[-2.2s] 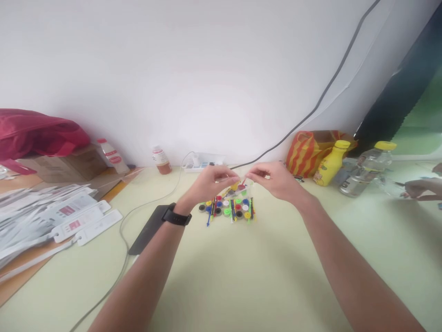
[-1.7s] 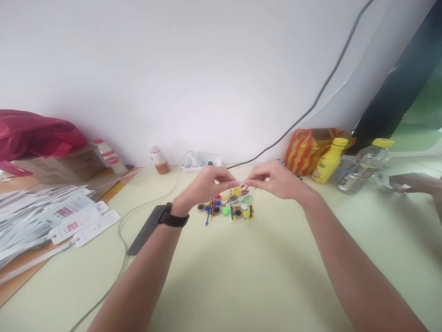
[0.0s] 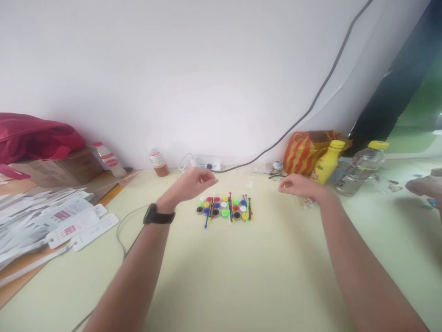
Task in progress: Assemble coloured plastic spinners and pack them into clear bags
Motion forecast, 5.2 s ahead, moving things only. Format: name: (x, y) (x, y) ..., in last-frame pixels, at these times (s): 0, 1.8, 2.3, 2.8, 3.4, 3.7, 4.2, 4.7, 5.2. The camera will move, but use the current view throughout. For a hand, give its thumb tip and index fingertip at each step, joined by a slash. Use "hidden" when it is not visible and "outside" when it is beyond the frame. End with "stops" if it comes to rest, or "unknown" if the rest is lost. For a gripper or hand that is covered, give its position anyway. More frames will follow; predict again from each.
green spinner disc: hidden (250, 201) (242, 229) (240, 230) (238, 229) (238, 227) (241, 232) (240, 234) (246, 238)
green spinner arrow: (249, 210) hidden (255, 234) (243, 226) (232, 231) (234, 230) (241, 233) (241, 234) (247, 237)
left hand: (218, 181)/(215, 185) (257, 205)/(256, 203) (244, 228)/(246, 227) (234, 218)/(245, 223) (245, 234)/(244, 227) (244, 233)/(246, 226) (243, 237)/(245, 229) (241, 238)/(244, 233) (247, 243)/(248, 243)
right hand: (280, 192)/(282, 193) (248, 201)/(253, 202) (256, 220)/(252, 215) (253, 227)/(251, 227) (250, 234)/(248, 239) (252, 234)/(248, 240) (251, 231)/(246, 232) (250, 232)/(249, 236) (250, 231)/(250, 232)

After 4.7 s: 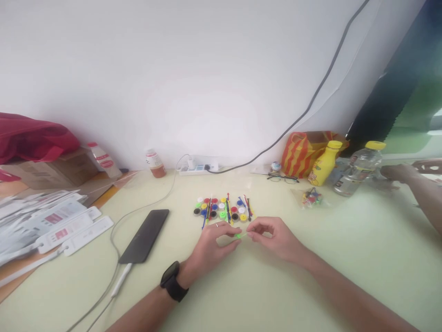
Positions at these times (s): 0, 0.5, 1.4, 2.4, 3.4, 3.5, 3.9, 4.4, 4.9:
green spinner disc: (238, 236) (244, 240) (237, 226) (236, 232) (251, 247) (259, 242) (265, 234) (273, 224) (281, 215)
green spinner arrow: (240, 236) (245, 239) (240, 231) (235, 233) (248, 244) (256, 239) (268, 227) (282, 213) (282, 213)
yellow spinner disc: (243, 218) (243, 218) (243, 218) (243, 218) (243, 218) (243, 218) (243, 218) (244, 232) (241, 235)
yellow spinner arrow: (251, 211) (251, 211) (251, 211) (251, 211) (251, 211) (251, 211) (251, 211) (253, 214) (255, 228)
left hand: (240, 240)/(242, 234) (246, 246)/(246, 245) (236, 228)/(236, 223) (236, 225)/(235, 232) (242, 240)/(233, 241) (239, 237)/(236, 238) (240, 245)/(248, 228) (241, 244)/(251, 228) (242, 241)/(244, 235)
right hand: (248, 234)/(247, 238) (249, 232)/(248, 234) (258, 216)/(267, 247) (250, 222)/(254, 238) (260, 255)/(269, 254) (264, 247)/(273, 245) (282, 213)/(273, 208) (264, 221)/(257, 222) (265, 225)/(266, 228)

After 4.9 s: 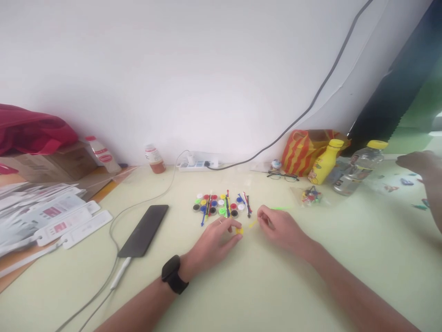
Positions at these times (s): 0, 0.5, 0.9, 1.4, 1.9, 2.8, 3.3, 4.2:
yellow spinner disc: (240, 231) (238, 230) (238, 231) (238, 227) (237, 228) (241, 230) (237, 226) (230, 218)
yellow spinner arrow: (253, 223) (258, 216) (252, 221) (240, 228) (240, 231) (240, 241) (238, 236) (231, 220)
left hand: (240, 236)/(243, 231) (240, 236)/(242, 229) (243, 238)/(242, 230) (244, 236)/(245, 227) (243, 234)/(243, 228) (240, 233)/(239, 230) (236, 226)/(235, 222) (228, 212)/(231, 217)
right hand: (263, 222)/(264, 224) (258, 220)/(255, 209) (251, 226)/(252, 225) (246, 226)/(244, 223) (243, 231)/(247, 233) (249, 221)/(247, 216) (252, 220)/(261, 253) (254, 213)/(256, 239)

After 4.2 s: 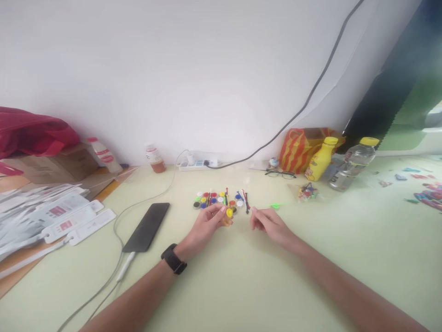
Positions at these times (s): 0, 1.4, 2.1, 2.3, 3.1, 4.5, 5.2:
yellow spinner disc: (229, 213) (234, 213) (243, 228) (249, 223) (267, 207) (268, 213) (268, 213)
yellow spinner arrow: (230, 214) (236, 216) (246, 233) (248, 232) (267, 206) (265, 208) hidden
black spinner disc: (233, 209) (233, 209) (233, 209) (233, 209) (233, 209) (236, 224) (225, 208)
black spinner arrow: (247, 203) (247, 203) (247, 203) (247, 203) (247, 203) (248, 193) (237, 214)
left hand: (228, 208)/(230, 213) (232, 219)/(228, 217) (242, 239)/(236, 229) (240, 227)/(236, 225) (239, 233)/(242, 215) (241, 230)/(239, 224) (234, 221)/(229, 204)
right hand: (252, 208)/(254, 233) (251, 210)/(253, 226) (245, 232)/(254, 238) (256, 238)/(265, 241) (272, 211)/(275, 214) (262, 207)/(254, 201) (254, 213)/(252, 217)

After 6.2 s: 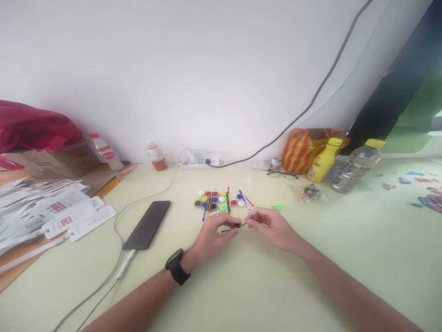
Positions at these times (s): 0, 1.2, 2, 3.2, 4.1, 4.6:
black spinner disc: (237, 225) (239, 219) (235, 217) (251, 230) hidden hidden
black spinner arrow: (235, 228) (242, 225) (239, 213) (249, 221) (266, 203) (266, 203)
left hand: (241, 230)/(243, 225) (238, 223)/(238, 217) (232, 214)/(237, 211) (241, 232)/(241, 227) (240, 236)/(246, 218) (239, 236)/(246, 223)
right hand: (247, 222)/(247, 226) (258, 210)/(267, 238) (257, 207)/(259, 234) (255, 230)/(262, 238) (246, 225)/(244, 219) (245, 225)/(244, 218)

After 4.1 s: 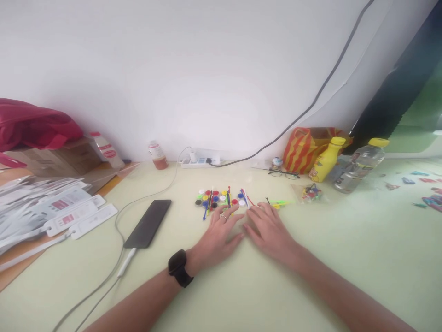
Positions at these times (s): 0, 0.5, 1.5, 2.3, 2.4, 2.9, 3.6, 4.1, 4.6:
white spinner disc: (242, 202) (242, 202) (242, 202) (242, 202) (242, 202) (242, 202) (241, 207) (241, 230) (240, 233)
white spinner arrow: (246, 199) (248, 199) (252, 203) (253, 204) (252, 205) (251, 210) (250, 214) (255, 236) (242, 230)
left hand: (240, 235)/(246, 217) (240, 235)/(246, 222) (238, 234)/(244, 221) (240, 241)/(243, 245) (239, 242)/(243, 246) (241, 238)/(243, 241) (238, 233)/(245, 225) (241, 235)/(243, 231) (241, 237)/(241, 234)
right hand: (247, 225)/(244, 218) (246, 224)/(245, 218) (261, 211)/(257, 217) (263, 212)/(261, 212) (263, 213)/(261, 213) (262, 221)/(255, 218) (261, 227)/(260, 226) (270, 246)/(267, 244) (251, 232)/(249, 235)

